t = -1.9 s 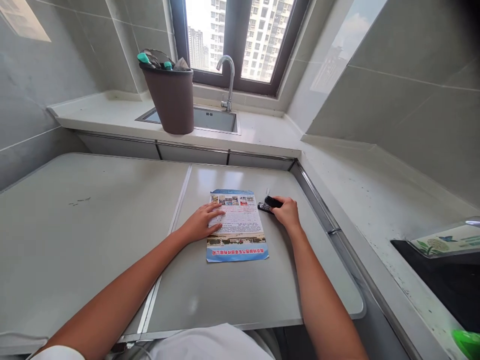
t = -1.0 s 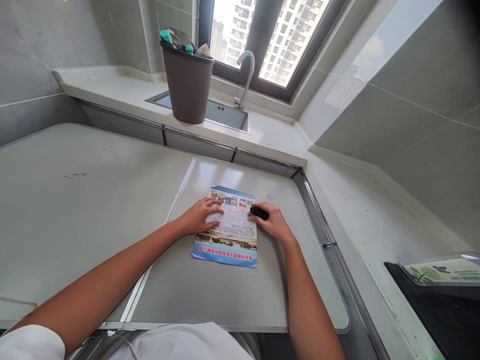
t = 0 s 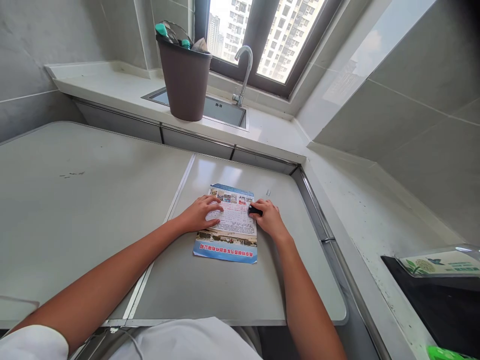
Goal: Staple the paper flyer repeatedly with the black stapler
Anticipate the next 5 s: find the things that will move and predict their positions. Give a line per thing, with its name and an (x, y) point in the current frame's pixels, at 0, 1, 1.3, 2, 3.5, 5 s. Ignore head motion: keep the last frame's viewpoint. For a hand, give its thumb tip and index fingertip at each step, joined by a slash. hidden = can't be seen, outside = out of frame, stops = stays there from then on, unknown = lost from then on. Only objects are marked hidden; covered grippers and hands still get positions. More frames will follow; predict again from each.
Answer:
blue and white paper flyer: (228, 225) (230, 230) (236, 235) (265, 241) (265, 241) (215, 228)
black stapler: (256, 210) (241, 207) (239, 219) (212, 217) stops
left hand: (219, 220)/(223, 213) (213, 205)/(221, 206) (208, 201)/(215, 203) (186, 186)/(188, 184) (191, 189)/(194, 180) (180, 175)/(186, 173)
right hand: (253, 213)/(247, 209) (242, 214)/(243, 208) (240, 230)/(242, 223) (285, 207)/(284, 209) (287, 208)/(286, 210) (223, 190)/(223, 180)

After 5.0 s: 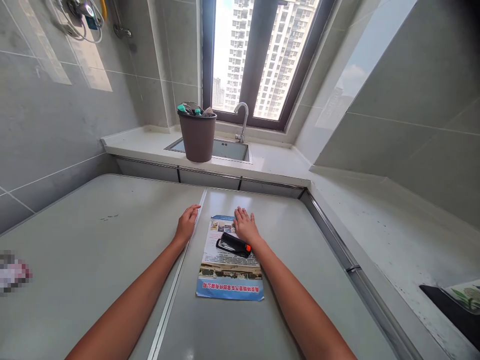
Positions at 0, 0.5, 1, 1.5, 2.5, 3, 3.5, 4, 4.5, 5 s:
blue and white paper flyer: (230, 261) (215, 262) (224, 265) (219, 265) (219, 265) (219, 265) (218, 265) (237, 263) (252, 262) (253, 265)
black stapler: (234, 245) (234, 245) (234, 245) (234, 245) (234, 245) (234, 245) (234, 245) (234, 245) (234, 245) (270, 246)
left hand: (196, 210)/(201, 207) (193, 211)/(198, 210) (197, 211)/(203, 214) (199, 213)/(204, 215) (203, 218)/(206, 217) (203, 219)/(206, 218) (203, 219)/(206, 218) (215, 225)/(219, 225) (229, 248)/(235, 244) (230, 252)/(233, 244)
right hand: (235, 221)/(234, 211) (218, 221)/(213, 208) (227, 226)/(220, 215) (225, 224)/(219, 215) (305, 233)/(306, 237) (300, 231)/(300, 236) (244, 261)/(234, 248) (263, 256)/(254, 255) (273, 247)/(266, 238) (254, 257)/(253, 249)

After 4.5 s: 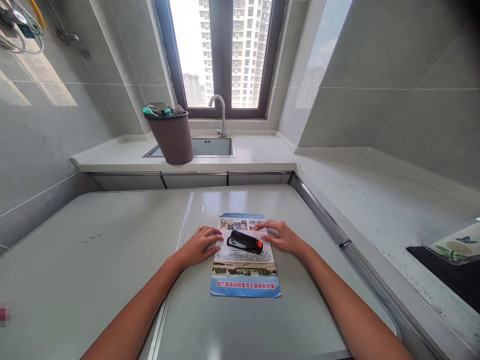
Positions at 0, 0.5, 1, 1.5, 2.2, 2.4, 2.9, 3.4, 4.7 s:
left hand: (219, 248)/(225, 242) (221, 250)/(224, 242) (223, 253)/(228, 241) (221, 251)/(228, 241) (221, 252)/(227, 242) (221, 252)/(227, 242) (220, 252)/(226, 241) (223, 247)/(225, 228) (214, 233)/(212, 226)
right hand: (263, 238)/(255, 230) (246, 251)/(245, 243) (246, 247)/(244, 238) (258, 241)/(257, 246) (260, 239)/(272, 243) (261, 239)/(271, 244) (254, 237)/(263, 245) (248, 245)/(245, 240) (247, 247)/(247, 240)

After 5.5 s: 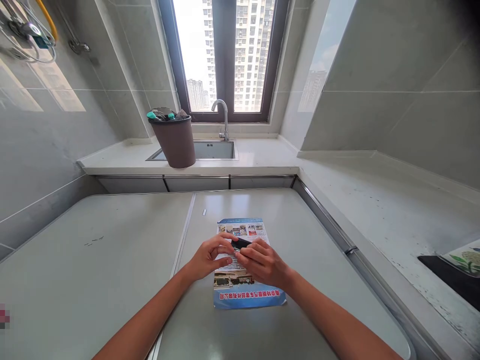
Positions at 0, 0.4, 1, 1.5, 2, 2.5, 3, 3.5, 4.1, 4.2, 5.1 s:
small silver staple strip: (204, 212) (204, 212) (204, 211) (274, 212) (272, 212) stops
left hand: (230, 259)/(231, 252) (204, 233)/(207, 229) (204, 224)/(208, 217) (204, 231)/(205, 232) (212, 243)/(215, 240) (214, 246)/(219, 244) (222, 246)/(226, 244) (222, 244)/(224, 244) (223, 246)/(228, 242) (223, 246)/(229, 242) (225, 253)/(224, 248)
right hand: (245, 259)/(235, 258) (284, 221)/(276, 221) (275, 228)/(269, 216) (273, 224)/(271, 216) (271, 223)/(270, 210) (248, 261)/(243, 246) (249, 257)/(242, 248) (249, 257)/(241, 247) (248, 256)/(240, 244) (247, 256)/(240, 245) (241, 259)/(238, 245)

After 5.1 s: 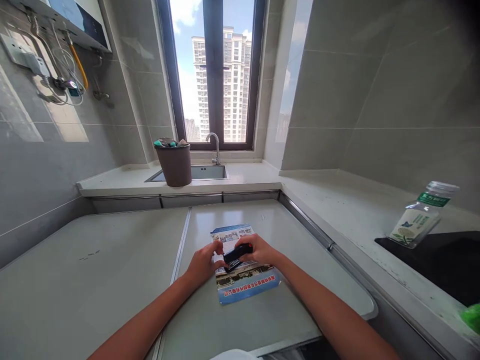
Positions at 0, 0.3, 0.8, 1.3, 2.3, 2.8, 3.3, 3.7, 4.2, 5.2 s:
blue and white paper flyer: (242, 267) (242, 261) (240, 259) (239, 260) (240, 259) (240, 261) (240, 261) (240, 261) (264, 256) (276, 257)
black stapler: (238, 255) (265, 221) (267, 237) (263, 237) (260, 235) (258, 238) (265, 234) (254, 225) (259, 243) (274, 248)
left hand: (223, 257)/(222, 252) (225, 259)/(224, 246) (222, 257)/(222, 246) (222, 258)/(222, 247) (223, 260)/(223, 249) (223, 261)/(223, 249) (223, 260)/(223, 249) (222, 259)/(222, 248) (213, 252)/(219, 248) (197, 242)/(189, 234)
right hand: (239, 258)/(236, 248) (264, 226)/(264, 219) (270, 243)/(264, 238) (261, 246)/(256, 239) (255, 238)/(249, 233) (255, 240)/(250, 237) (269, 240)/(261, 233) (255, 228)/(254, 223) (262, 254)/(254, 243) (283, 228)/(283, 230)

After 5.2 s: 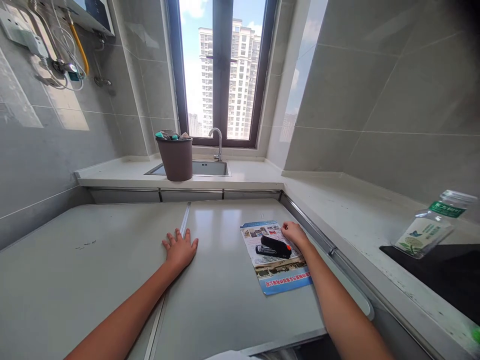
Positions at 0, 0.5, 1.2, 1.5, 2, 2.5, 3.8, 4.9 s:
blue and white paper flyer: (275, 258) (277, 256) (276, 258) (272, 260) (272, 260) (272, 260) (222, 272) (239, 264)
black stapler: (274, 248) (274, 248) (274, 248) (274, 248) (274, 248) (274, 248) (274, 248) (233, 250)
left hand: (195, 239)/(187, 230) (195, 239)/(187, 230) (194, 239)/(187, 231) (194, 239)/(187, 231) (194, 240)/(187, 231) (195, 239)/(187, 230) (195, 238)/(191, 230) (213, 252)/(219, 246)
right hand: (283, 229)/(283, 231) (284, 230)/(286, 232) (279, 227)/(279, 229) (264, 228)/(263, 226) (267, 224)/(263, 224) (263, 224)/(263, 214) (211, 233)/(209, 220) (234, 258)/(236, 253)

